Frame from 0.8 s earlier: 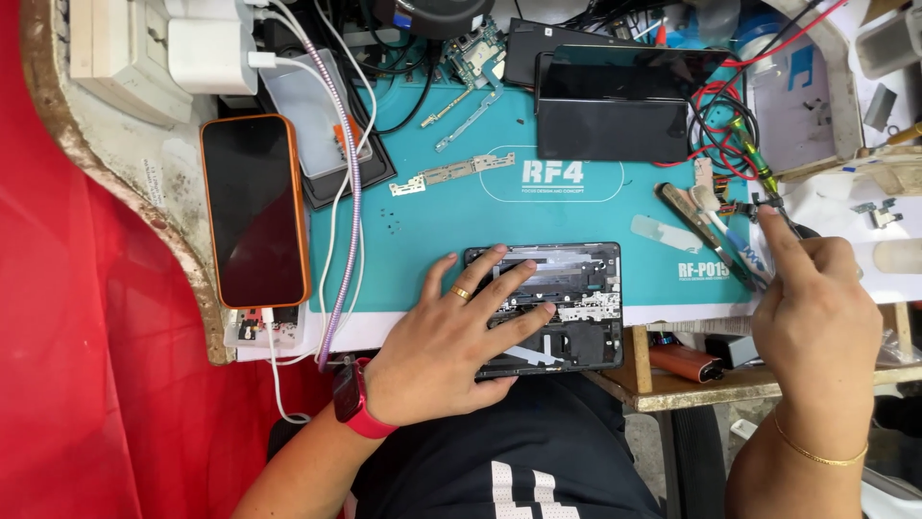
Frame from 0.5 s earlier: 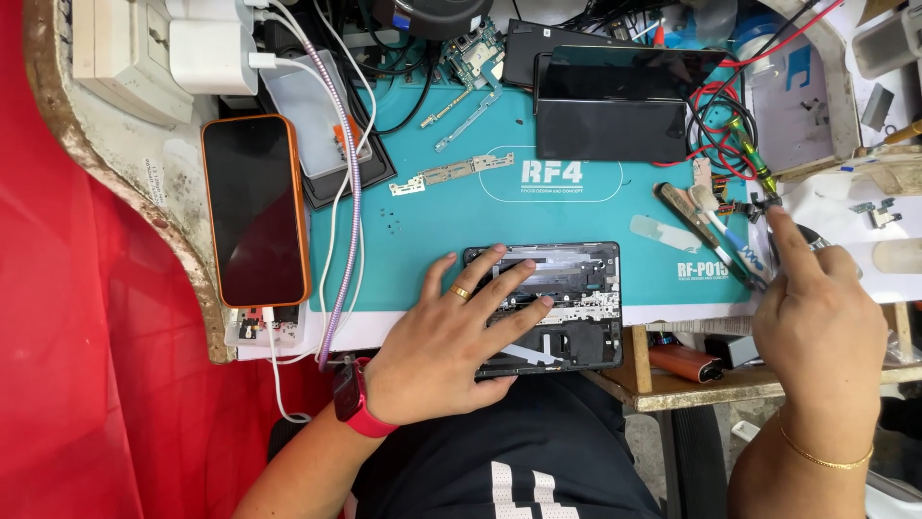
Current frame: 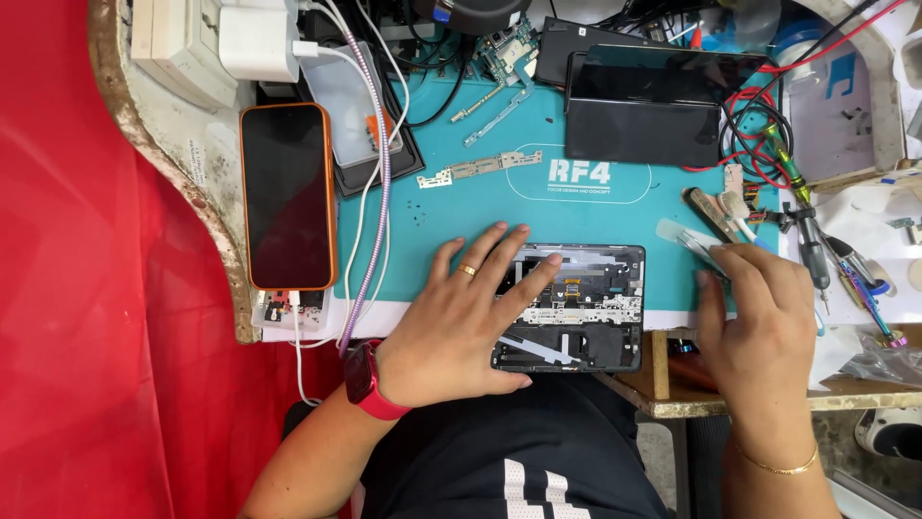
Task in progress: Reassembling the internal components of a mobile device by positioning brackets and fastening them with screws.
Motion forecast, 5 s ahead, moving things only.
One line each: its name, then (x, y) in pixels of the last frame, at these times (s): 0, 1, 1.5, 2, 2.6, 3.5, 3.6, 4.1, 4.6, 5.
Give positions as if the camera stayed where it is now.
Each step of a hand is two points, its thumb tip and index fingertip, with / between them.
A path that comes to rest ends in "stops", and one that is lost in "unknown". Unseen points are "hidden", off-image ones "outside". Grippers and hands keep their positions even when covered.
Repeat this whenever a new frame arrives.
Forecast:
silver perforated tweezers: (706, 255) (728, 267) stops
left hand: (529, 387)/(559, 261) (525, 371)/(560, 271) (524, 370)/(561, 271) (523, 369)/(563, 274) (522, 362)/(564, 283) stops
right hand: (713, 275)/(710, 256) (585, 310)/(582, 303) (590, 302)/(582, 299) (591, 301)/(582, 302) (585, 307)/(581, 304) (560, 308)/(560, 308) (561, 309)/(559, 309) (557, 307)/(558, 302) (556, 307)/(560, 296) (563, 301)/(560, 303)

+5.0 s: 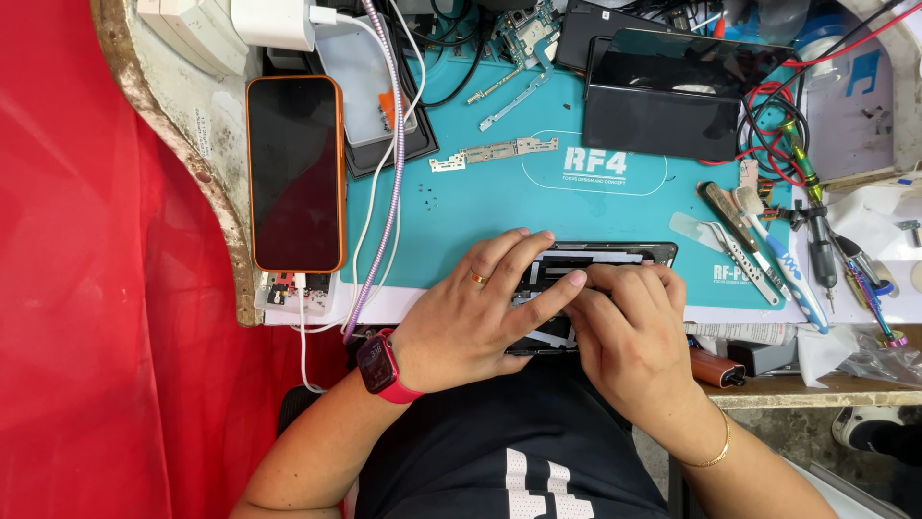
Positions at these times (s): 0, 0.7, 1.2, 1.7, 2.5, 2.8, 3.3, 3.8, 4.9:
opened foldable phone chassis: (592, 298) (586, 288) (623, 258) (588, 304) (566, 298) (559, 290) (564, 283) (567, 296) (563, 290)
silver perforated tweezers: (749, 265) (749, 265) hidden hidden hidden hidden (752, 264) (766, 249) (589, 282)
left hand: (528, 353)/(579, 280) (540, 359)/(566, 269) (629, 342)/(544, 285) (564, 344)/(566, 348) (535, 359)/(542, 279) (539, 350)/(544, 283) (550, 344)/(529, 300) (546, 345)/(536, 302) (547, 341)/(537, 293)
right hand: (577, 293)/(574, 295) (601, 308)/(602, 283) (620, 339)/(609, 308) (646, 302)/(647, 296) (604, 271)/(595, 252) (598, 269)/(581, 231) (744, 260)/(746, 255) (780, 271)/(778, 255) (626, 295)/(608, 284)

